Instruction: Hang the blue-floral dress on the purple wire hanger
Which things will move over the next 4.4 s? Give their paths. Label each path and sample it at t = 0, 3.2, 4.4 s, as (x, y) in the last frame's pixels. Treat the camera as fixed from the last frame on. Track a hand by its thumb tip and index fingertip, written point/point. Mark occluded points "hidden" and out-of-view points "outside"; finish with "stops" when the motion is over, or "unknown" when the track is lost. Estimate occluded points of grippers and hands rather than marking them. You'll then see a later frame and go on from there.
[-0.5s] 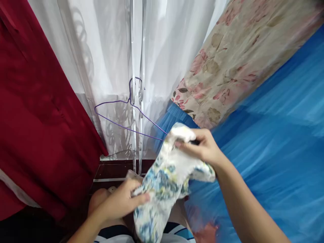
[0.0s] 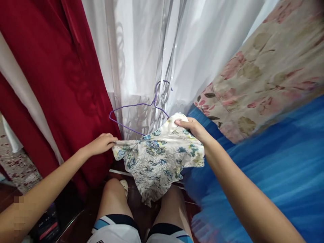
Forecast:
blue-floral white dress: (157, 159) (147, 153) (150, 152)
right hand: (175, 122)/(173, 125) (150, 177)/(148, 177) (170, 117)/(167, 123)

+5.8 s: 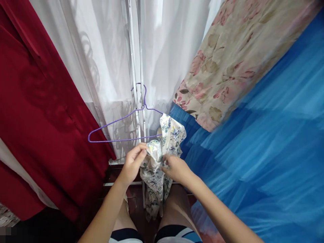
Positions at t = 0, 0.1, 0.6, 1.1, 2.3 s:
blue-floral white dress: (161, 159) (166, 152) (169, 188) (147, 185) (138, 163)
left hand: (146, 150)/(149, 154) (156, 153)/(160, 157) (158, 174)/(158, 173) (114, 162)/(112, 166) (115, 123)/(119, 123)
right hand: (164, 169)/(163, 165) (159, 173)/(155, 164) (165, 173)/(167, 177) (167, 162)/(159, 153) (161, 146)/(157, 143)

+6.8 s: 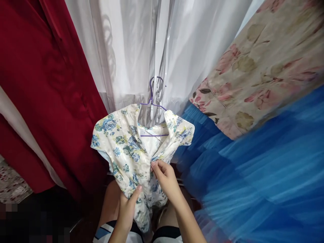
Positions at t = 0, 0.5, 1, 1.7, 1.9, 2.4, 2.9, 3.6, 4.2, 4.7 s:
blue-floral white dress: (142, 159) (147, 151) (147, 151) (146, 149) (155, 152) (157, 195) (175, 182) (149, 156) (152, 155) (148, 173)
purple wire hanger: (151, 107) (151, 107) (151, 107) (151, 107) (151, 107) (151, 107) (151, 107) (151, 107) (148, 101) (117, 118)
left hand: (137, 186)/(130, 175) (151, 177)/(153, 179) (152, 183)/(155, 182) (98, 106)/(101, 109) (110, 127)/(110, 133) (158, 154)/(158, 157) (161, 170)/(160, 174) (114, 128)/(115, 131) (128, 98)/(132, 99) (122, 107)/(121, 120)
right hand: (152, 163)/(155, 174) (154, 150)/(153, 157) (157, 119)/(155, 124) (155, 150)/(158, 156) (155, 160)/(158, 165) (151, 170)/(151, 160) (190, 149)/(185, 152) (171, 122)/(168, 122) (171, 122)/(164, 124) (140, 130)/(138, 127)

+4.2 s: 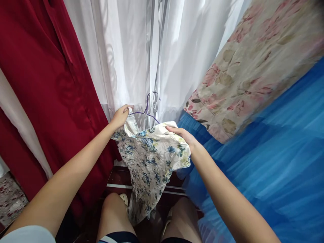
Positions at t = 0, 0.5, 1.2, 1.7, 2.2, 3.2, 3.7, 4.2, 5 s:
blue-floral white dress: (151, 161) (147, 177) (153, 184) (148, 165) (148, 158) (151, 157) (156, 161) (166, 158) (179, 173)
purple wire hanger: (145, 113) (120, 128) (168, 124) (157, 114) (159, 117) stops
left hand: (128, 110)/(132, 110) (123, 118)/(122, 130) (156, 140)/(164, 137) (127, 165)/(124, 155) (141, 186)/(140, 179) (156, 199)/(163, 200) (155, 126)/(156, 128) (132, 148)/(131, 149) (180, 166)/(188, 169)
right hand: (166, 129)/(160, 131) (139, 138)/(138, 136) (200, 153)/(195, 156) (187, 133)/(184, 138) (156, 183)/(154, 190) (164, 125)/(164, 132) (159, 136)/(162, 143) (157, 162)/(161, 170) (181, 178)/(181, 179)

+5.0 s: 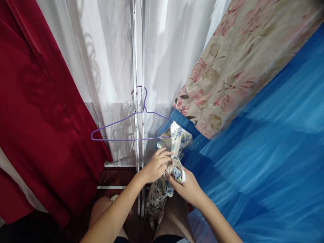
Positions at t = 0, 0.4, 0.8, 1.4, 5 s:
blue-floral white dress: (167, 172) (164, 192) (140, 179) (131, 168) (129, 168)
left hand: (168, 165)/(176, 168) (146, 181)/(141, 184) (101, 148)/(105, 148) (97, 128)/(101, 129) (116, 184)/(113, 178)
right hand: (169, 178)/(169, 179) (180, 182)/(186, 190) (161, 155)/(157, 146) (159, 148)/(152, 145) (139, 183)/(143, 193)

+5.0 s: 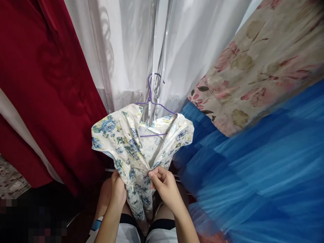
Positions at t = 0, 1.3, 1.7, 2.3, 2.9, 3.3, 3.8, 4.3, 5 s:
blue-floral white dress: (139, 155) (140, 158) (141, 145) (152, 185) (165, 164) (144, 161) (147, 147) (153, 148) (88, 177)
purple wire hanger: (150, 105) (150, 105) (150, 105) (150, 105) (150, 105) (150, 105) (145, 98) (145, 87) (127, 125)
left hand: (126, 168)/(123, 163) (140, 113)/(140, 115) (94, 114)/(96, 118) (155, 150)/(157, 150) (135, 158)/(130, 164) (110, 137)/(114, 138) (119, 98)/(121, 93) (127, 101)/(127, 101) (165, 127)/(165, 115)
right hand: (150, 171)/(153, 180) (148, 128)/(152, 133) (145, 148)/(149, 153) unknown

